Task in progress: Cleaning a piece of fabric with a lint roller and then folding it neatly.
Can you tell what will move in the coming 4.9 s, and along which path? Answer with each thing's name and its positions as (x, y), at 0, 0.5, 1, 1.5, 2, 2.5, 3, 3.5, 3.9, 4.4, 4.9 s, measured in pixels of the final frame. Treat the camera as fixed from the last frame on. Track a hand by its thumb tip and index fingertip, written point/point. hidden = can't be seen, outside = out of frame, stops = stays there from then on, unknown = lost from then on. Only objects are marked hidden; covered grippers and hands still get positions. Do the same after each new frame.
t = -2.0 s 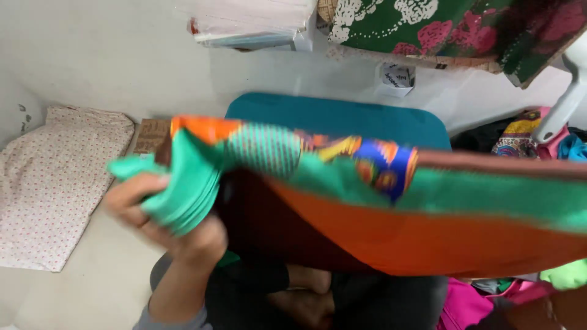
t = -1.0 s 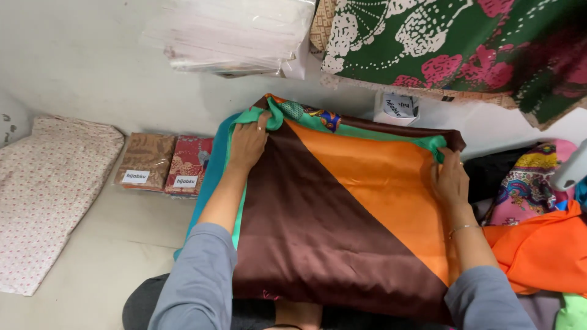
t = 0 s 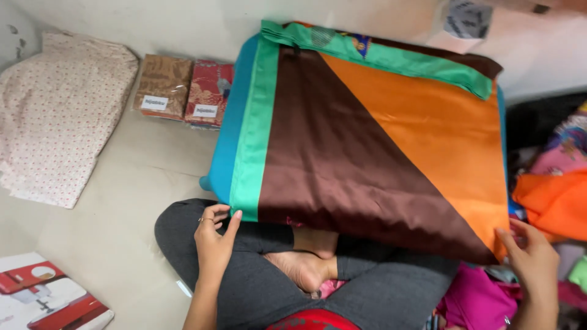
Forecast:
brown, orange and green satin scarf: (369, 142) (370, 146) (370, 150) (372, 158) (364, 157) stops
white lint roller with grey handle: hidden hidden hidden hidden hidden (286, 160) (235, 113) (285, 180) (279, 86) (315, 164) (350, 123)
left hand: (238, 214)/(228, 210) (236, 215)/(230, 212) (228, 218)/(217, 216) (267, 176)/(258, 160) (274, 154)/(260, 131) (263, 152)/(252, 130) (260, 152)/(249, 129) (270, 152)/(252, 128) stops
right hand: (500, 232)/(508, 223) (494, 252)/(494, 251) (495, 254)/(493, 250) unknown

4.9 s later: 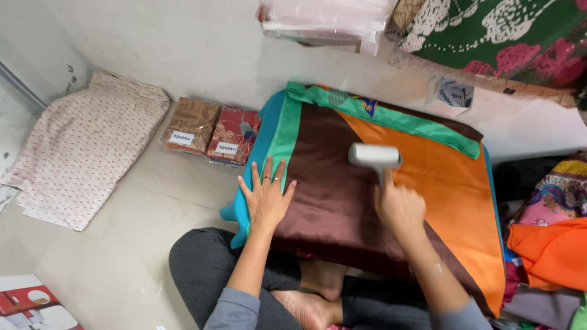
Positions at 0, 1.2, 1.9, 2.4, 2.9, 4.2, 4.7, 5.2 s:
white lint roller with grey handle: (376, 159) (463, 186) (487, 244) (323, 176) (352, 209) (304, 163) (404, 148) (414, 191)
left hand: (295, 185)/(283, 163) (293, 186)/(282, 165) (292, 186)/(280, 162) (276, 188)/(270, 167) (285, 189)/(270, 167) (282, 189)/(269, 162) (300, 197)/(289, 173) (379, 179)/(366, 156)
right hand: (376, 192)/(387, 174) (460, 215)/(472, 201) (506, 285)/(510, 258) (352, 199)/(343, 177) (378, 245)/(369, 216) (313, 197)/(314, 177) (399, 177)/(405, 167) (412, 225)/(421, 204)

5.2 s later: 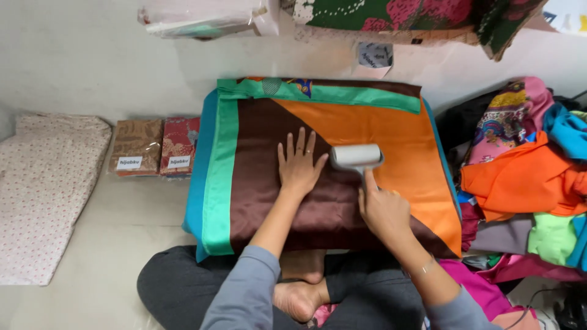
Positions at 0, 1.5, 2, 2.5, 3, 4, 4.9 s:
white lint roller with grey handle: (358, 159) (409, 196) (235, 196) (361, 214) (339, 134) (544, 22) hidden
left hand: (324, 155)/(308, 135) (288, 172)/(274, 147) (199, 200)/(202, 171) (259, 198)/(238, 172) (260, 201)/(245, 174) (217, 210)/(199, 197) (258, 122)/(262, 107)
right hand: (361, 192)/(367, 170) (433, 236)/(430, 207) (275, 204)/(256, 189) (387, 249)/(379, 221) (352, 164)/(351, 143) (560, 32)/(550, 52) (409, 128)/(412, 109)

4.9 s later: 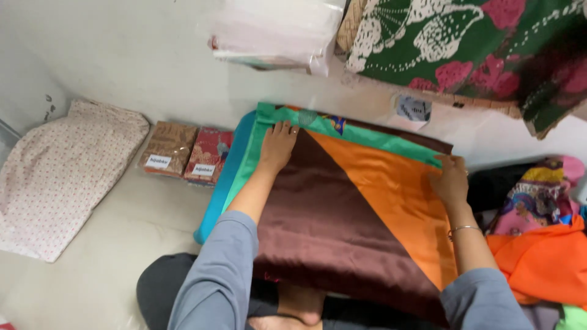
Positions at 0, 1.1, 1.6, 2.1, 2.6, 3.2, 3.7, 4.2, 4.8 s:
brown, orange and green satin scarf: (344, 209) (349, 216) (347, 225) (346, 229) (351, 225) (352, 222) (356, 211) (348, 207) (348, 206)
left hand: (288, 142)/(296, 129) (266, 128)/(267, 123) (249, 182)/(254, 175) (255, 162)/(243, 149) (256, 133)/(247, 151) (237, 133)/(239, 131) (246, 112)/(249, 113) (275, 133)/(263, 117) (308, 155)/(302, 135)
right hand: (431, 175)/(436, 157) (472, 170)/(468, 162) (481, 229)/(475, 220) (463, 201)/(465, 192) (454, 180)/(457, 176) (499, 187)/(509, 181) (483, 159)/(497, 157) (420, 155)/(423, 154) (374, 174)/(384, 154)

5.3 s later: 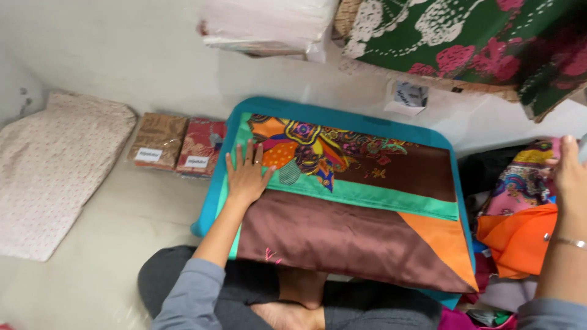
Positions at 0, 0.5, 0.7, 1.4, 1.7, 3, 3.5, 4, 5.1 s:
white lint roller with grey handle: hidden (391, 152) (301, 165) (284, 158) (277, 119) (308, 149) (332, 132) (368, 133) (434, 162)
left hand: (275, 168)/(261, 144) (266, 155)/(252, 136) (260, 153)/(250, 133) (258, 151)/(247, 133) (263, 153)/(248, 136) (274, 161)/(266, 145) (281, 167)/(265, 145) stops
right hand: (572, 138)/(555, 156) (420, 198)/(429, 178) (321, 201)/(317, 175) (292, 182)/(293, 166) (282, 146)/(284, 127) (312, 177)/(313, 158) (332, 162)/(337, 145) (364, 162)/(371, 146) (431, 190)/(437, 175)

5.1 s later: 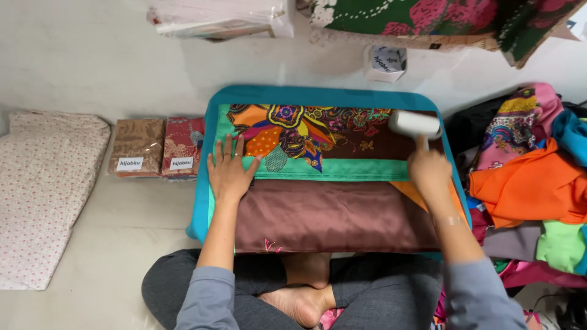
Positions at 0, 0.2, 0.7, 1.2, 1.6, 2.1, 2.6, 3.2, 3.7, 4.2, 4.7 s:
white lint roller with grey handle: (416, 126) (422, 125) (336, 207) (294, 223) (244, 210) (325, 252) (325, 201) (332, 200) (415, 196) (438, 184) (451, 182)
left hand: (260, 157)/(241, 137) (260, 157)/(240, 138) (242, 199)/(225, 174) (225, 220)/(210, 199) (214, 224)/(203, 200) (272, 201)/(260, 176) (270, 202)/(262, 176) (272, 205)/(260, 175) (273, 206)/(260, 177) (271, 206)/(259, 176) (297, 183)/(286, 157)
right hand: (416, 155)/(422, 140) (420, 156)/(427, 141) (373, 243)/(361, 214) (335, 246)/(313, 222) (288, 229)/(265, 212) (362, 276)/(341, 249) (354, 238)/(341, 212) (352, 242)/(347, 213) (415, 231)/(420, 212) (440, 221)/(448, 201) (458, 225)/(464, 198)

